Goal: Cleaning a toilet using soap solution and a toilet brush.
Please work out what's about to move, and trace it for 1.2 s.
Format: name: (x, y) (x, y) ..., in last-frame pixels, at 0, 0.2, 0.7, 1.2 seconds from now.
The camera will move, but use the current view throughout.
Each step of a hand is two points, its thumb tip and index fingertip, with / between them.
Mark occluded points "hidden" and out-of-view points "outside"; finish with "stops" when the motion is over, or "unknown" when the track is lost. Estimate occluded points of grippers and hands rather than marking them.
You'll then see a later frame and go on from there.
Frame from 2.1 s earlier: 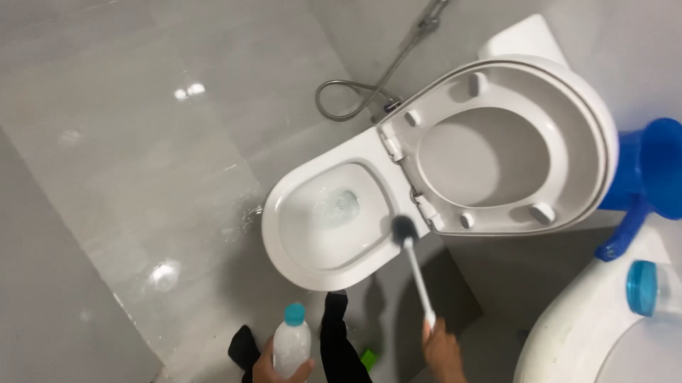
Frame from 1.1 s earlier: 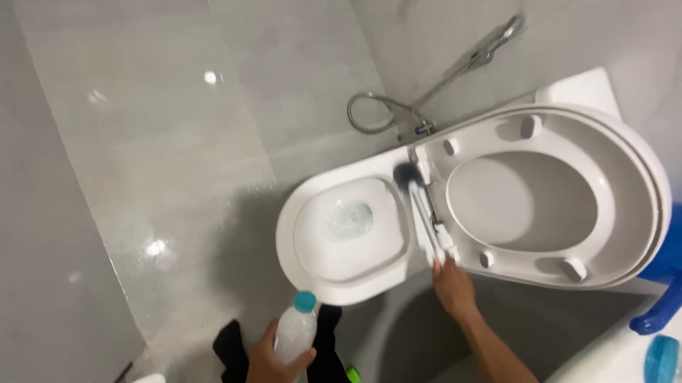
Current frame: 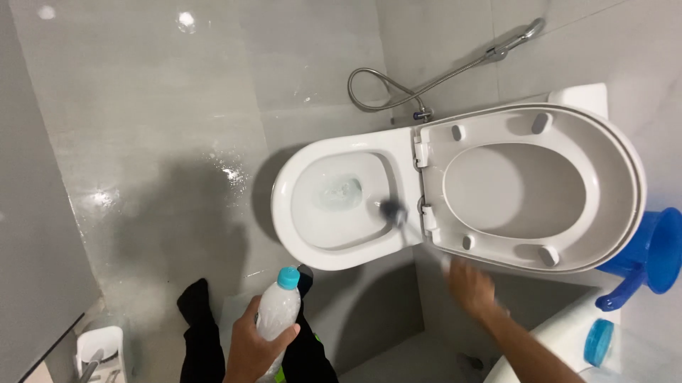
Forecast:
toilet brush with white handle and dark head: (423, 242) (421, 252) (418, 197) (394, 216)
clear plastic bottle with teal cap: (278, 311) (274, 310) (251, 332) (226, 338)
left hand: (298, 330)/(281, 304) (292, 331)/(274, 306) (267, 351)/(251, 323) (242, 354)/(225, 322)
right hand: (447, 272)/(461, 277) (444, 278)/(455, 289) (437, 218)/(443, 212) (409, 220)/(416, 207)

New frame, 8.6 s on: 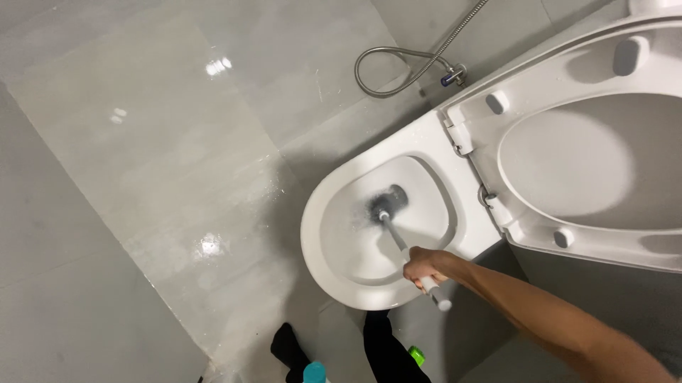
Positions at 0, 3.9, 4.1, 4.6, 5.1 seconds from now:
toilet brush with white handle and dark head: (403, 246) (371, 253) (382, 237) (432, 211) (431, 207)
right hand: (406, 275)/(411, 273) (360, 297)/(361, 289) (387, 248)/(377, 259) (468, 252)/(470, 239) (488, 223)/(456, 206)

